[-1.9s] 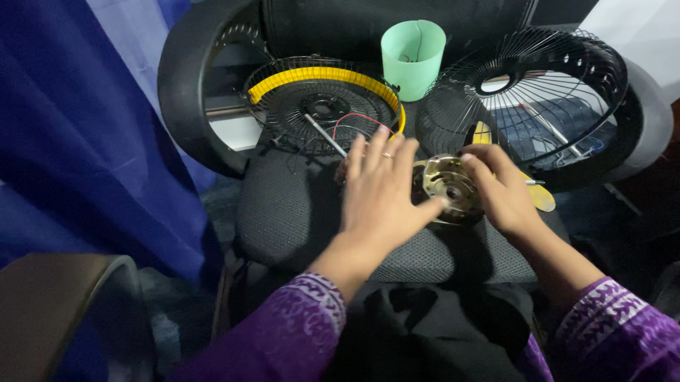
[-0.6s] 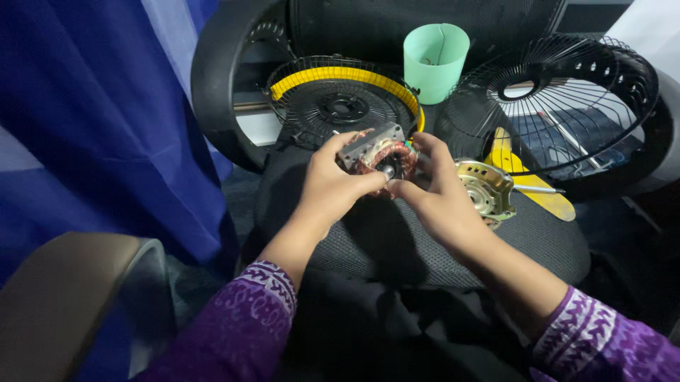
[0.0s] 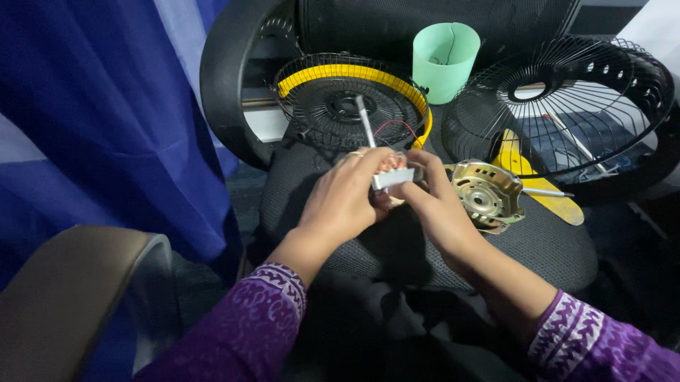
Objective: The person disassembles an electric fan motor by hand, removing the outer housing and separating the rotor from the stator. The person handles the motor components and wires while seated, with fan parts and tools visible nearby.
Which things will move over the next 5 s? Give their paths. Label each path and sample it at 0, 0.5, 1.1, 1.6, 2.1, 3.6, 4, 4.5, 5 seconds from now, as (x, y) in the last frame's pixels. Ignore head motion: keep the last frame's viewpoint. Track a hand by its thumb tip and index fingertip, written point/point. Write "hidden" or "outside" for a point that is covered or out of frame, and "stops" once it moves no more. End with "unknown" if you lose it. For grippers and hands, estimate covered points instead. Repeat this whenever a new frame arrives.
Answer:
copper-wound stator with wires: (390, 178) (391, 186) (384, 185) (389, 193) (384, 186) (395, 189) stops
silver rotor with shaft: (378, 160) (389, 167) (384, 174) (393, 161) (437, 129) (438, 142) (416, 121) (356, 134) (325, 164)
left hand: (388, 202)/(389, 151) (385, 223)/(396, 164) (403, 197)/(374, 150) (416, 205)/(377, 151) (409, 205)/(373, 151) (428, 165)/(407, 159) (398, 126)/(391, 127) (338, 133)/(338, 143) (308, 158)/(304, 165)
right hand: (401, 185)/(406, 153) (388, 202)/(409, 160) (390, 170)/(393, 164) (408, 143)/(411, 138) (469, 117)/(456, 113) (469, 128)/(449, 124) (449, 124)/(431, 127) (452, 119)/(431, 126) (458, 113)/(429, 128)

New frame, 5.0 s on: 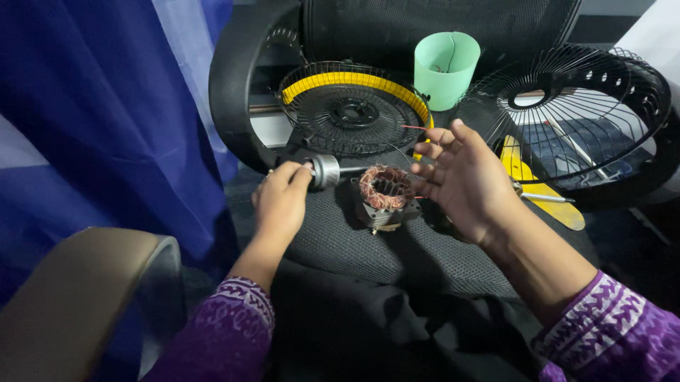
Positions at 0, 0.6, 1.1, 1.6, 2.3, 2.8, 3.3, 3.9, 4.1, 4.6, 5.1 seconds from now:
copper-wound stator with wires: (386, 197) (381, 196) (379, 196) (390, 180) (384, 186) (383, 187) (368, 183) (351, 167) (344, 164) (335, 161) (328, 163)
silver rotor with shaft: (325, 171) (339, 165) stops
left hand: (309, 165)/(304, 171) (328, 171)/(317, 159) (326, 168)/(309, 148) (371, 169)/(347, 151) (390, 218)/(364, 160) (390, 219)/(366, 158) (366, 194)/(358, 159) (333, 159)/(341, 155) (327, 155)/(335, 154) (319, 155)/(322, 153) (307, 152)/(326, 151)
right hand: (457, 122)/(428, 136) (380, 223)/(377, 185) (381, 235)/(384, 201) (395, 197)/(387, 188) (404, 187)/(383, 185) (417, 199)/(394, 193) (384, 231)/(388, 171) (378, 224)/(380, 220) (386, 221)/(386, 214) (411, 193)/(412, 182) (431, 169)/(426, 160)

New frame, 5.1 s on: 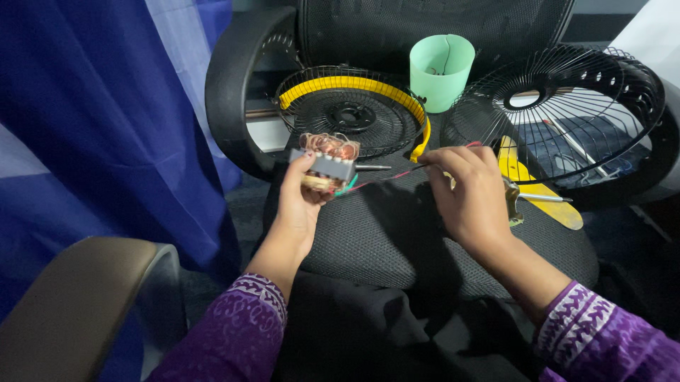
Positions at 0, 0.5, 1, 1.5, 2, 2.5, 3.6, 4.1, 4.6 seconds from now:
copper-wound stator with wires: (325, 166) (340, 178) (366, 208) (375, 223) (399, 208) (398, 203) (392, 189) (379, 194) (383, 190)
left hand: (306, 155)/(326, 154) (307, 155)/(336, 153) (357, 177)/(373, 188) (381, 207)/(395, 194) (412, 226)/(398, 184) (417, 219)/(387, 185) (398, 177)/(382, 174) (380, 192)/(380, 188) (388, 177)/(383, 178)
right hand: (429, 170)/(424, 160) (401, 196)/(400, 189) (404, 201)/(395, 182) (403, 192)/(399, 185) (412, 173)/(411, 166) (405, 177)/(401, 167) (413, 181)/(422, 169) (392, 191)/(390, 182) (397, 198)/(404, 190)

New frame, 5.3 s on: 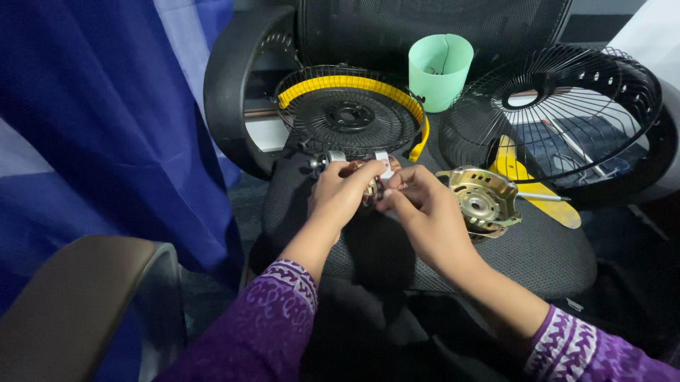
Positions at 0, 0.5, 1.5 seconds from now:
left hand: (381, 167)/(359, 173) (376, 161)/(352, 171) (378, 193)/(355, 170)

